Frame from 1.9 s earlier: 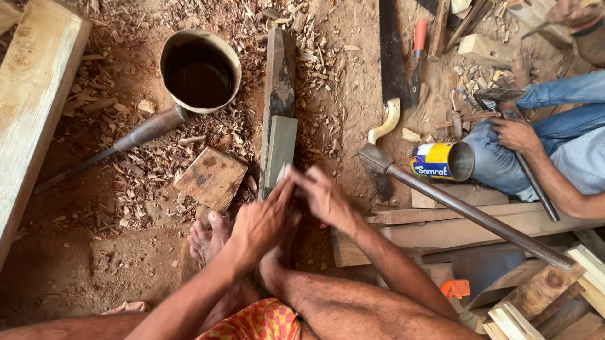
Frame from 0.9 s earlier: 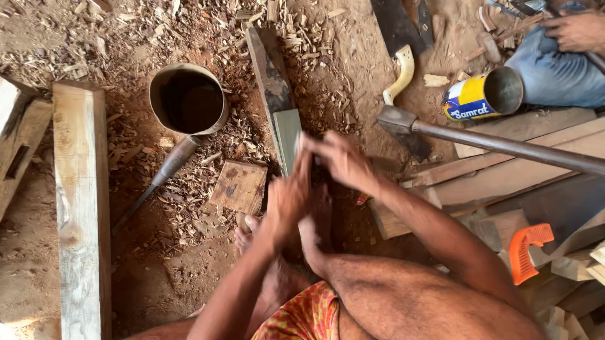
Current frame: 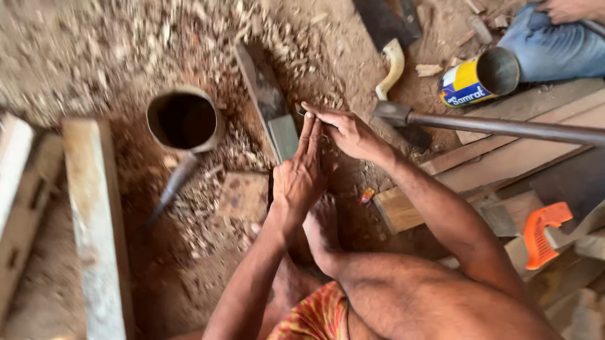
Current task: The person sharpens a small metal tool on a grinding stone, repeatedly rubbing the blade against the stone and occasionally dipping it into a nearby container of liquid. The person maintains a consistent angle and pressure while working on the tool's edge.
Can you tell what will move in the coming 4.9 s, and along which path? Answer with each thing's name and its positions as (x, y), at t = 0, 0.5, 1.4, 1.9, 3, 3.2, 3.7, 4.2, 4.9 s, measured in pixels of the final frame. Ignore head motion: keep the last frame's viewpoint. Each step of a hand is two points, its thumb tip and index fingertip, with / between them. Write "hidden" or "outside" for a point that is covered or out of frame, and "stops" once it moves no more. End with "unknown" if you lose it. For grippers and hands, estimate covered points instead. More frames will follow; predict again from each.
wide chisel with a light wooden handle: (346, 130) (355, 135) (332, 124) (337, 107) (340, 124) (336, 167) (336, 165) (347, 179) (349, 146)
left hand: (332, 165)/(310, 120) (338, 166)/(311, 126) (324, 154)/(309, 124) (331, 134)/(306, 99) (323, 151)/(304, 112) (336, 196)/(306, 152) (334, 189)/(308, 150) (330, 208)/(301, 168) (327, 175)/(305, 132)
right hand: (328, 124)/(307, 106) (330, 125)/(317, 112) (319, 133)/(307, 116) (327, 112)/(312, 92) (327, 124)/(313, 106) (327, 165)/(310, 148) (328, 165)/(309, 150) (324, 181)/(310, 169) (326, 140)/(308, 124)

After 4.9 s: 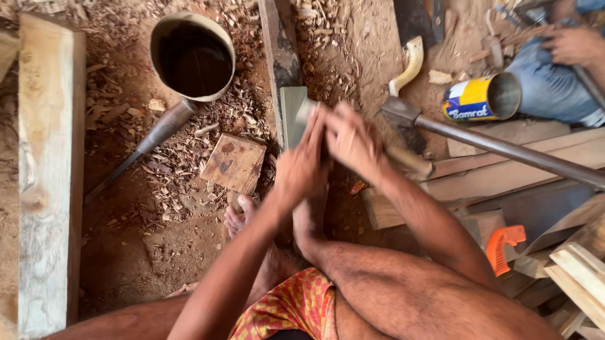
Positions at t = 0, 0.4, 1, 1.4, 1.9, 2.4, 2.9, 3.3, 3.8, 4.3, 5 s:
wide chisel with a light wooden handle: (355, 138) (354, 172) (363, 133) (373, 111) (352, 112) (349, 115) (350, 144) (345, 148) (330, 134) (339, 124) (339, 128)
left hand: (325, 163)/(315, 112) (323, 194)/(306, 144) (326, 159)/(322, 114) (328, 147)/(343, 107) (332, 139)/(326, 104) (327, 135)/(324, 101) (332, 175)/(320, 130) (325, 166)/(316, 127) (315, 164)/(305, 130) (312, 160)/(314, 125) (316, 157)/(311, 112)
right hand: (332, 127)/(319, 105) (326, 163)/(313, 145) (345, 125)/(338, 118) (357, 105)/(344, 92) (339, 105)/(332, 101) (335, 111)/(324, 90) (332, 138)/(319, 116) (330, 143)/(312, 123) (316, 131)/(305, 110) (329, 117)/(322, 107) (326, 128)/(319, 104)

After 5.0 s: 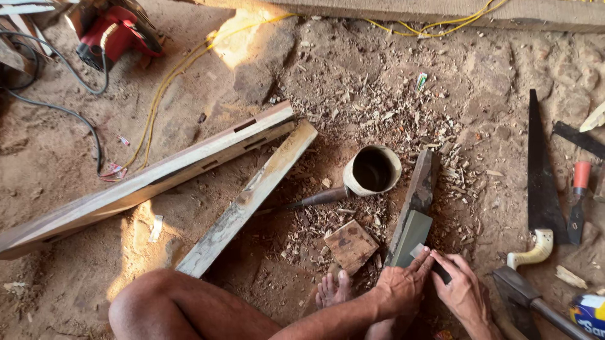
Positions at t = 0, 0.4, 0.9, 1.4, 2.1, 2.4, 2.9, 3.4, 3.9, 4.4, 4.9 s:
wide chisel with a light wooden handle: (450, 281) (456, 290) (482, 284) (482, 272) (458, 260) (449, 269) (438, 285) (436, 293) (440, 282) (446, 273) (455, 275)
left hand: (416, 295)/(429, 253) (423, 306)/(427, 261) (437, 284)/(448, 243) (438, 270)/(444, 234) (428, 275)/(433, 233) (422, 289)/(422, 242) (412, 308)/(411, 258) (413, 315)/(412, 265) (414, 304)/(417, 258) (419, 298)/(425, 251) (423, 284)/(432, 247)
right hand: (435, 276)/(436, 251) (436, 276)/(435, 256) (452, 260)/(451, 241) (457, 251)/(456, 230) (439, 256)/(437, 233) (434, 263)/(431, 245) (422, 277)/(420, 257) (420, 286)/(416, 264) (425, 276)/(422, 251) (428, 268)/(427, 247) (434, 266)/(432, 243)

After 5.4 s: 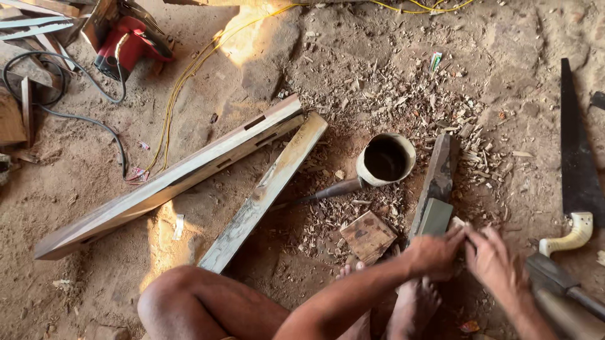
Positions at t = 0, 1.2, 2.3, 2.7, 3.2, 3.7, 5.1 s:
wide chisel with a light wooden handle: (497, 263) (472, 253) (470, 293) (473, 281) (455, 273) (467, 284) (520, 254)
left hand: (460, 272)/(469, 225) (430, 299)/(433, 247) (434, 302)/(438, 265) (419, 284)/(440, 253) (415, 283)/(419, 250) (415, 303)/(422, 257) (471, 241)/(479, 209)
right hand: (474, 244)/(475, 227) (460, 245)/(456, 233) (444, 280)/(441, 253) (448, 262)/(446, 236) (436, 254)/(432, 228) (433, 267)/(432, 241) (488, 237)/(489, 217)

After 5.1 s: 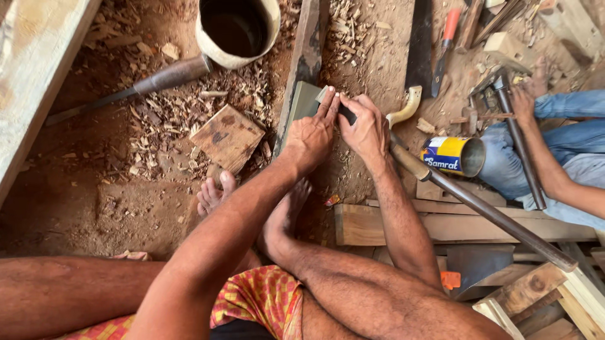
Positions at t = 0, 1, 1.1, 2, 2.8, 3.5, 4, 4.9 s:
wide chisel with a light wooden handle: (365, 128) (343, 176) (354, 161) (346, 183) (366, 140) (361, 138) (345, 129) (337, 149)
left hand: (328, 122)/(335, 88) (306, 177)/(306, 143) (312, 165)/(320, 125) (309, 176)/(317, 142) (319, 146)/(330, 108) (321, 164)/(343, 127) (317, 147)/(329, 117) (310, 184)/(314, 139)
right hand: (341, 116)/(343, 96) (319, 169)/(318, 148) (330, 147)/(330, 128) (322, 171)/(320, 148) (339, 128)/(340, 106) (350, 131)/(343, 138) (337, 117)/(330, 123) (327, 138)/(323, 140)

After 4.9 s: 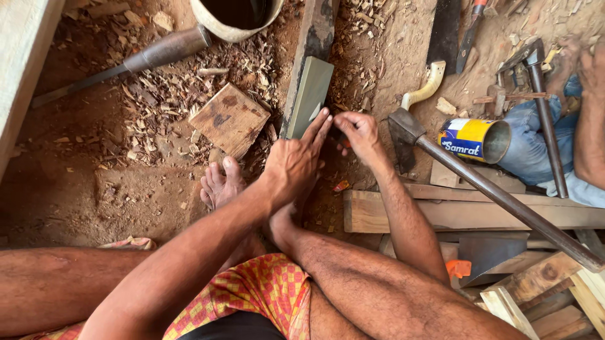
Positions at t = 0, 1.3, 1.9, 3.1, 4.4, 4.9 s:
wide chisel with a light wooden handle: (346, 130) outside outside (361, 138) (331, 156) (331, 158)
left hand: (316, 167)/(321, 118) (246, 208)/(238, 167) (235, 209)/(230, 174) (283, 177)/(282, 154) (312, 151)/(318, 144) (313, 150)/(318, 148)
right hand: (336, 118)/(331, 120) outside outside (353, 130)/(355, 116) (333, 166)/(337, 154) (330, 165)/(335, 154)

